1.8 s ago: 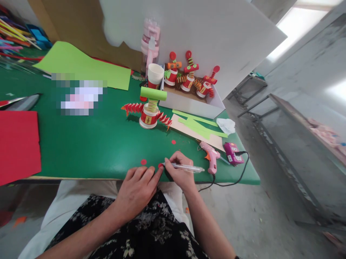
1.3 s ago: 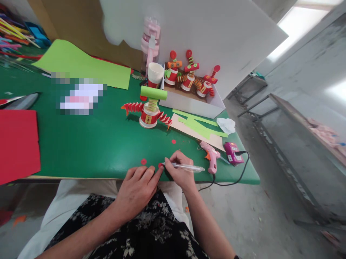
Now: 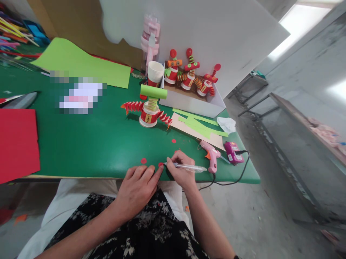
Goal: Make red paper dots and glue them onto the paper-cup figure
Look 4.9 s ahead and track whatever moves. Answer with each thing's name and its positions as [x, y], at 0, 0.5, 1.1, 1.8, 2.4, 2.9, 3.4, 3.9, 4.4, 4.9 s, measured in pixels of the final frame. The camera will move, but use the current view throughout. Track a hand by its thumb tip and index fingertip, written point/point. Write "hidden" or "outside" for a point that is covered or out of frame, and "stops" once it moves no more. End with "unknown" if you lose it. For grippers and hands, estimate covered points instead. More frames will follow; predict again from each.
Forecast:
left hand: [156, 178]/[162, 167] [156, 178]/[162, 167] [155, 178]/[161, 167] [139, 169]/[158, 161] [142, 168]/[159, 162] stops

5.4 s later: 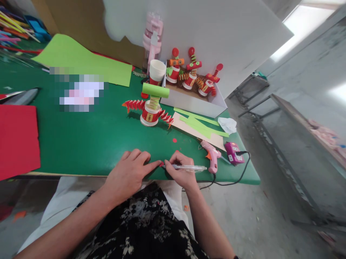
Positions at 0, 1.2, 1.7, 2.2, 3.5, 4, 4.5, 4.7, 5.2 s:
clear white pen: [186, 167] [186, 166] [185, 166] [184, 165] [184, 158] [184, 144] [188, 144] [186, 141] [194, 141]
red paper dot: [162, 165] [162, 165] [162, 164] [161, 164] [160, 161] [157, 124] [168, 130] [166, 129] [164, 130]
left hand: [145, 167]/[160, 162] [143, 167]/[160, 161] [143, 167]/[160, 161] [143, 167]/[159, 161] [141, 167]/[159, 158] [158, 128]/[158, 127] [169, 134]/[166, 130] [169, 131]/[163, 129] [167, 131]/[160, 128]
right hand: [165, 160]/[171, 168] [167, 158]/[172, 167] [165, 159]/[170, 167] [166, 159]/[171, 167] [163, 158]/[164, 155] [168, 130]/[173, 129] [171, 129]/[176, 130] [167, 129]/[173, 130] [182, 122]/[174, 125]

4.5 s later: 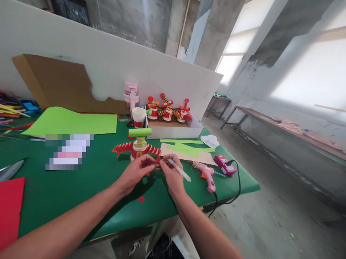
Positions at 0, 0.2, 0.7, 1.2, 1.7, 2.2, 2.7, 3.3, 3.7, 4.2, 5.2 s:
clear white pen: [178, 169] [176, 166] [182, 164] [176, 171] [173, 173] [172, 173] [173, 173] [174, 173] [174, 174] [174, 173] [179, 166]
red paper dot: [157, 161] [155, 161] [153, 163] [153, 166] [153, 166] [153, 167] [154, 167] [155, 167] [154, 168] [154, 168] [157, 183]
left hand: [159, 164]/[156, 162] [158, 162]/[153, 162] [156, 163]/[150, 162] [156, 164]/[152, 162] [157, 166]/[153, 165] [158, 165]/[153, 166] [158, 166]/[153, 166] [159, 166]/[154, 167] [159, 167]/[154, 167] [160, 167]/[154, 166] [158, 179]/[156, 183]
right hand: [159, 159]/[165, 159] [156, 161]/[162, 160] [167, 151]/[162, 155] [158, 162]/[162, 164] [157, 164]/[161, 167] [156, 164]/[161, 168] [156, 164]/[160, 169] [157, 164]/[162, 169] [157, 164]/[162, 169] [157, 164]/[162, 169] [167, 154]/[169, 157]

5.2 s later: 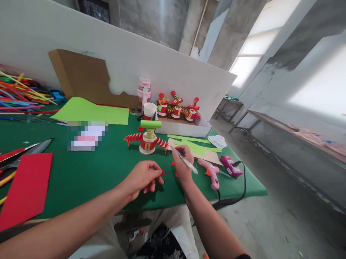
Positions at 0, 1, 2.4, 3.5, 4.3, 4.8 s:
clear white pen: [185, 160] [184, 183] [182, 182] stops
red paper dot: [163, 173] [161, 180] stops
left hand: [164, 170]/[161, 173] [158, 197]/[157, 184] [158, 193]/[160, 182] stops
right hand: [174, 147]/[175, 151] [165, 169]/[170, 173] [168, 170]/[173, 177] stops

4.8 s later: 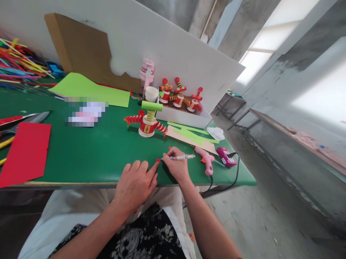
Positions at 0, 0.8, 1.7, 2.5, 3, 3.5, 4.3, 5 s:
clear white pen: [178, 158] [178, 157] [188, 159] [186, 168] [193, 160] stops
left hand: [155, 172]/[157, 162] [155, 172]/[157, 162] [155, 173]/[158, 162] [152, 155]/[155, 159] [155, 160]/[158, 161] [153, 161]/[155, 163] [150, 161]/[149, 169] [163, 163]/[160, 165]
right hand: [165, 153]/[169, 159] [164, 153]/[168, 159] [173, 150]/[175, 152] [186, 156]/[180, 152] [182, 172]/[174, 170] [177, 169]/[170, 166] [170, 168]/[163, 166] [166, 163]/[165, 165]

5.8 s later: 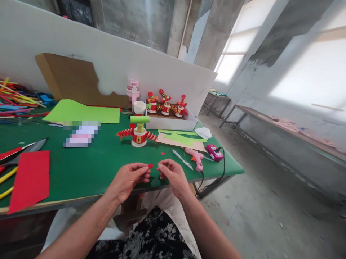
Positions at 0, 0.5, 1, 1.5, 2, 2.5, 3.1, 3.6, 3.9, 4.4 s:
light pink glue gun: [197, 157] [196, 156] [201, 157] [173, 169] stops
right hand: [160, 164]/[160, 165] [197, 164]/[200, 165] [198, 162]/[196, 162] [173, 179]/[170, 171] [171, 181]/[168, 174] stops

